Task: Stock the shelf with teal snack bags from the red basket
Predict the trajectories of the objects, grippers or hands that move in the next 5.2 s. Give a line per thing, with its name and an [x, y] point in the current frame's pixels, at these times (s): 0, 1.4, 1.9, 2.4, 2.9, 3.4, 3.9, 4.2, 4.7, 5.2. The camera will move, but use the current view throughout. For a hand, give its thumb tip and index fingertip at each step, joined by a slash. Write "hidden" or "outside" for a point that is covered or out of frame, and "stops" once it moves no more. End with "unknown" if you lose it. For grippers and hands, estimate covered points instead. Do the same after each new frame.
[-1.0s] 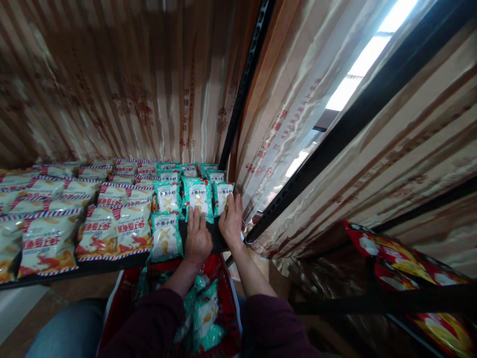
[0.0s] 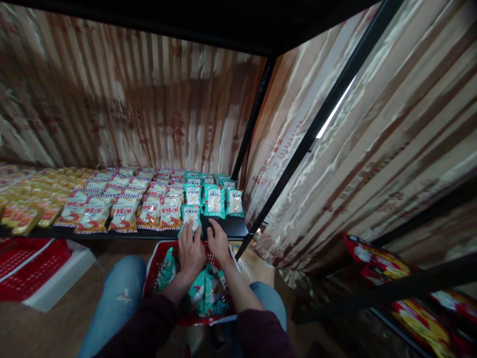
teal snack bag: [192, 220] [201, 242] [194, 256] [195, 259] [205, 265] [213, 260] [212, 260] [213, 258] [214, 258] [213, 252]
left hand: [199, 242]/[201, 227] [200, 258]/[197, 245] [201, 263]/[197, 258] [195, 271]/[196, 265] unknown
right hand: [211, 229]/[209, 220] [205, 261]/[205, 252] [197, 285]/[203, 264] [204, 282]/[206, 267] [203, 283]/[212, 267] [218, 277]/[219, 266] [220, 273]/[222, 262] [221, 272]/[222, 262] [221, 269]/[223, 260] [224, 268]/[223, 262]

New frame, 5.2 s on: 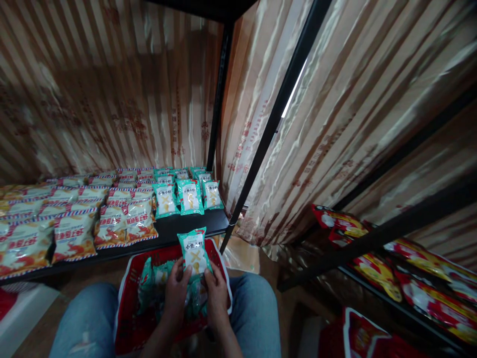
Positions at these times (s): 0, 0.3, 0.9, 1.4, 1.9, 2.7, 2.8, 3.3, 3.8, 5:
teal snack bag: [195, 253] [197, 246] [200, 222] [212, 207] stops
left hand: [191, 264]/[186, 258] [194, 258]/[189, 251] [196, 231]/[192, 225] [207, 216]/[203, 211] [211, 216]/[207, 211] [211, 215]/[207, 205] [212, 215]/[207, 205] [211, 216]/[207, 206] [209, 219]/[206, 210] [201, 260]/[211, 252]
right hand: [206, 269]/[206, 261] [208, 259]/[208, 252] [210, 244]/[209, 230] [215, 230]/[215, 216] [217, 228]/[220, 214] [216, 229]/[220, 214] unknown

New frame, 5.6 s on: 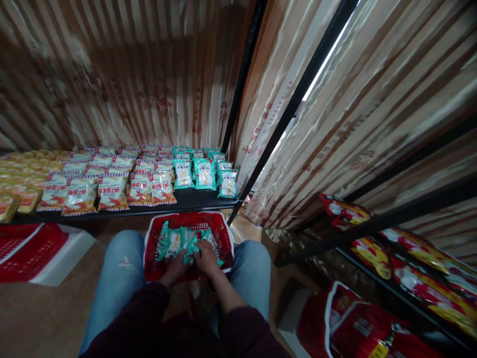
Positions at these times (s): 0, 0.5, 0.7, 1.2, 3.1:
left hand: [190, 263]/[192, 253] [183, 250]/[181, 240] [184, 251]/[184, 240] [189, 243]/[187, 241] [195, 248]/[189, 243]
right hand: [197, 254]/[194, 244] [199, 247]/[199, 236] [196, 243]/[198, 234] [196, 242]/[199, 232] [212, 231]/[208, 240]

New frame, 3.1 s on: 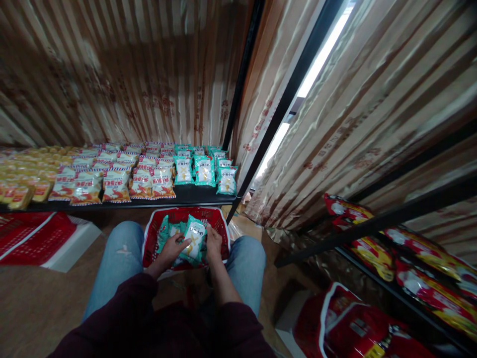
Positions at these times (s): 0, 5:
teal snack bag: [195, 240] [196, 226]
right hand: [209, 225]/[205, 234] [202, 231]/[204, 222]

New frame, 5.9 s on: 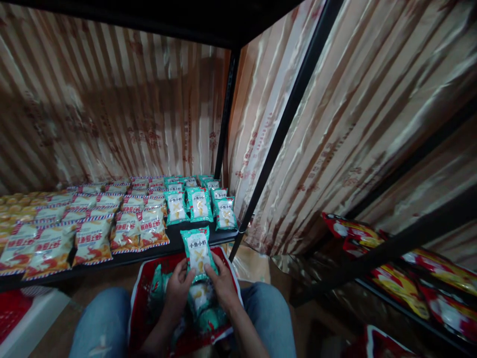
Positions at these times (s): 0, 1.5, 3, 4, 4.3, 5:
teal snack bag: [198, 253] [203, 215] [204, 217] stops
left hand: [197, 268]/[191, 260] [199, 224]/[195, 221] [199, 225]/[196, 219] [194, 235]/[193, 226] [199, 239]/[199, 229] [196, 243]/[196, 233]
right hand: [206, 266]/[207, 252] [207, 244]/[206, 226] [208, 241]/[208, 225] [204, 265]/[202, 248] [210, 256]/[210, 240] [205, 263]/[201, 248]

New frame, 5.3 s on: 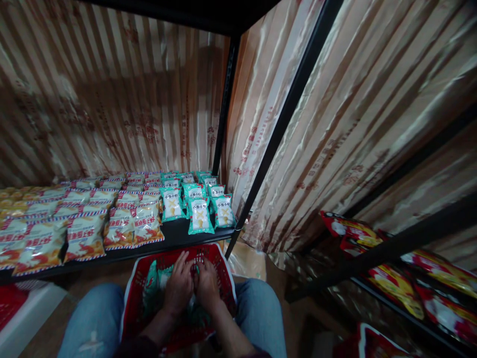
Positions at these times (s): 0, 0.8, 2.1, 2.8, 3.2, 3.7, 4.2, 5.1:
teal snack bag: [191, 295] [180, 302] [189, 303] [188, 293] [184, 296] [184, 290] [185, 291] [182, 296]
left hand: [188, 273]/[195, 263] [173, 308]/[170, 302] [182, 304]/[180, 304] [182, 301]/[180, 301] [182, 280]/[181, 282] [178, 277]/[178, 277] [178, 276]/[179, 277] unknown
right hand: [197, 273]/[195, 262] [189, 311]/[185, 295] [202, 281]/[203, 281] [192, 293]/[192, 281] [192, 294]/[190, 281] [190, 296]/[190, 279] [191, 294]/[191, 275] [187, 298]/[187, 282]

